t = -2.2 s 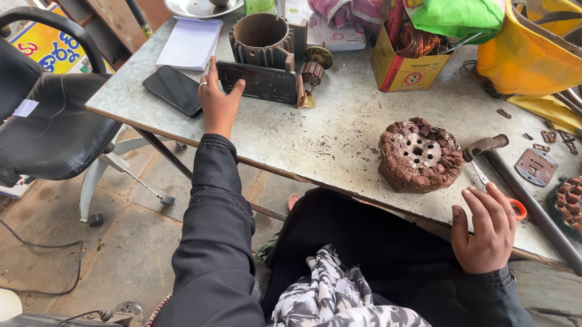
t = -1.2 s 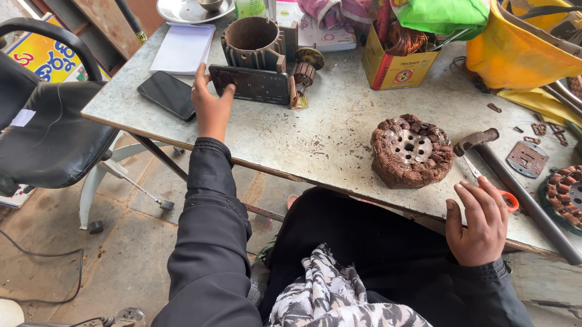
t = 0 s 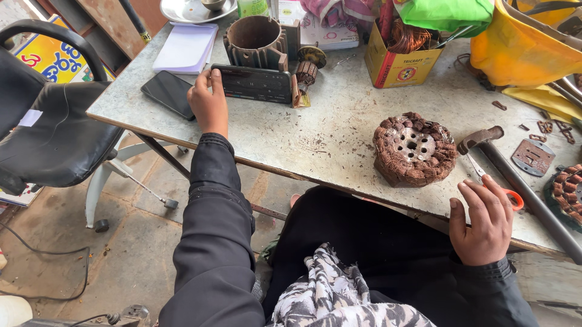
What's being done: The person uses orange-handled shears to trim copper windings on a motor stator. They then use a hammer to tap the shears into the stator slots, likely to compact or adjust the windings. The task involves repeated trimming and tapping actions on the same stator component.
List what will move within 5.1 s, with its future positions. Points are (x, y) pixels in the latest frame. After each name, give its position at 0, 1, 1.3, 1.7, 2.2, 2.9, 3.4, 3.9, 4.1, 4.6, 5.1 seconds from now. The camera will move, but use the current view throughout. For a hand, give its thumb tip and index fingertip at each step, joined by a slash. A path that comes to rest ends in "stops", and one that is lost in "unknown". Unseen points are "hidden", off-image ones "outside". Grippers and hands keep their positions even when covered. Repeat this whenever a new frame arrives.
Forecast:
left hand: (218, 71)/(214, 74) (204, 73)/(205, 71) (210, 78)/(203, 70) (221, 85)/(202, 71) (219, 81)/(203, 70) (206, 66)/(208, 69) (228, 83)/(203, 67) (251, 87)/(200, 56) (240, 76)/(199, 58) (209, 63)/(213, 64) (205, 44)/(207, 44)

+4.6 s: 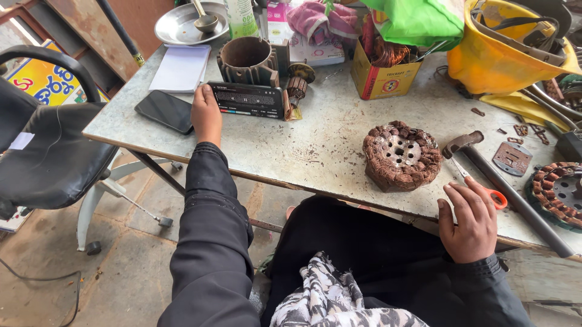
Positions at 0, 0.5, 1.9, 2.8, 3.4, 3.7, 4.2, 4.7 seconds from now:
left hand: (206, 81)/(209, 83) (202, 64)/(204, 65) (222, 70)/(216, 71) (259, 85)/(237, 69) (426, 139)/(414, 117) (437, 144)/(421, 123) (478, 177)/(470, 151) (481, 207)/(474, 175)
right hand: (442, 199)/(445, 187) (438, 199)/(443, 186) (437, 196)/(442, 183) (509, 218)/(518, 202) outside (575, 209)/outside outside (561, 237)/(567, 226)

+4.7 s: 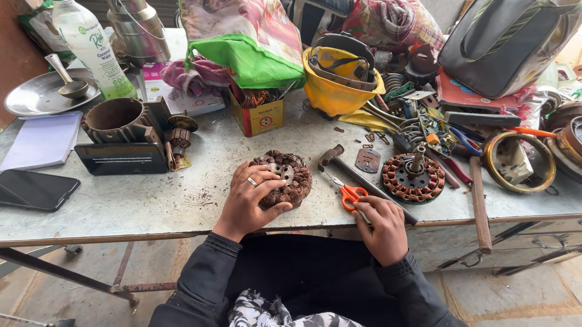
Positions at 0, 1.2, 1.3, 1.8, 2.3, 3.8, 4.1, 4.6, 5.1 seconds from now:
orange-handled scissors: (346, 191) (359, 214) (359, 215) (360, 209) (364, 207) (366, 208) (366, 209) (354, 217) (334, 231)
left hand: (293, 208)/(283, 185) (293, 218)/(288, 202) (293, 219)/(288, 203) (289, 222)/(286, 201) (295, 222)/(288, 196) (297, 224)/(291, 200) (299, 225)/(293, 200) (274, 206)/(257, 174) (239, 186)/(238, 167)
right hand: (355, 214)/(357, 205) (371, 238)/(370, 219) (373, 240)/(372, 221) (374, 239)/(371, 218) (374, 235)/(373, 215) (380, 236)/(371, 221) (382, 240)/(371, 222) (362, 249)/(357, 225) (328, 260)/(334, 231)

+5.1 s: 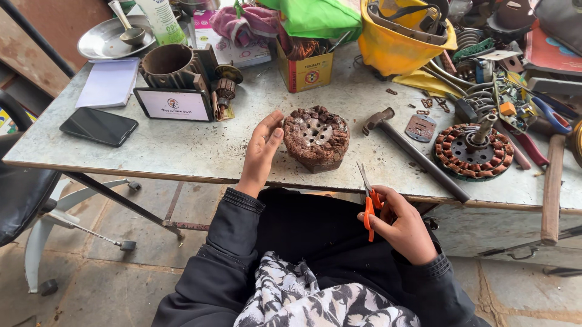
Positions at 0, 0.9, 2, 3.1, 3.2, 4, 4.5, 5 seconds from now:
orange-handled scissors: (370, 197) (362, 197) (374, 202) (380, 197) (382, 194) (353, 206) (333, 217) (319, 200)
stator with dull brown copper windings: (316, 134) (316, 139) (327, 142) (333, 138) (332, 137) (319, 140) (315, 140) (311, 133)
left hand: (278, 131)/(279, 113) (279, 134)/(279, 128) (316, 178)/(312, 152) (345, 116)/(344, 113) (342, 115)/(338, 112) (305, 117)/(305, 113) (301, 112)/(300, 105) (289, 85)/(309, 93)
right hand: (362, 218)/(372, 190) (356, 217)/(363, 194) (369, 223)/(375, 199) (375, 219)/(380, 199) (376, 215)/(380, 195) (348, 228)/(349, 206) (331, 235)/(324, 218) (334, 207)/(312, 209)

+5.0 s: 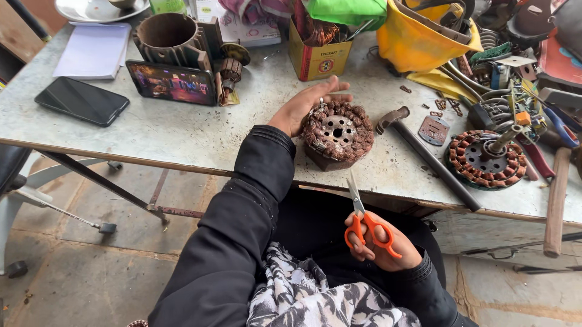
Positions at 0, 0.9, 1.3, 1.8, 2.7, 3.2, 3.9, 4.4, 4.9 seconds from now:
orange-handled scissors: (360, 214) (360, 184) (358, 178) (364, 186) (377, 174) (377, 176) (381, 188) (381, 188) (398, 189)
stator with dull brown copper windings: (338, 133) (338, 122) (343, 117) (345, 118) (350, 119) (350, 120) (349, 122) (351, 123) (363, 123)
left hand: (333, 80)/(348, 90) (343, 95)/(353, 95) (344, 93)/(355, 92) (348, 92)/(358, 91) (334, 56)/(359, 94) (339, 63)/(358, 96) (354, 81)/(356, 96) (360, 100)/(365, 92) (370, 103)/(380, 93)
right hand: (382, 226)/(348, 223) (373, 193)/(351, 193) (352, 194)/(358, 178) (356, 204)/(368, 180) (375, 196)/(384, 170) (374, 197)/(384, 172) (377, 206)/(388, 184) (378, 207)/(388, 184) (396, 209)/(407, 186)

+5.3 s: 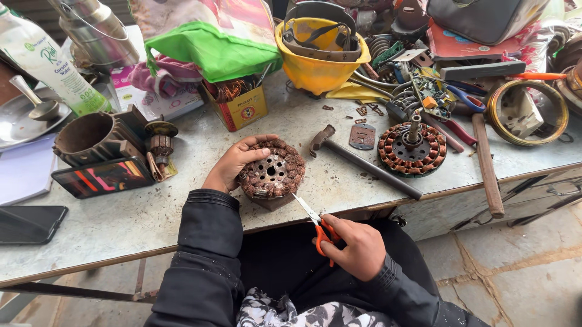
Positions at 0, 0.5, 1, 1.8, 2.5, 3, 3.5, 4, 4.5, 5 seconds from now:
orange-handled scissors: (318, 223) (323, 224) (320, 225) (307, 224) (306, 218) (289, 217) (292, 219) (289, 227) (283, 217) (279, 217)
stator with dull brown copper windings: (271, 170) (275, 170) (271, 172) (263, 173) (260, 173) (251, 173) (247, 178) stops
left hand: (268, 151)/(276, 138) (247, 126)/(275, 134) (261, 140)/(273, 138) (256, 149)/(265, 142) (256, 160)/(264, 143) (247, 159)/(256, 144) (241, 163)/(250, 148) stops
right hand: (324, 242)/(324, 216) (329, 242)/(328, 217) (326, 245)/(324, 217) (313, 244)/(313, 218) (310, 236)/(314, 220) (291, 235)/(293, 212) (297, 240)/(302, 217) (284, 259)/(298, 217) (288, 246)/(292, 207) (281, 246)/(289, 210)

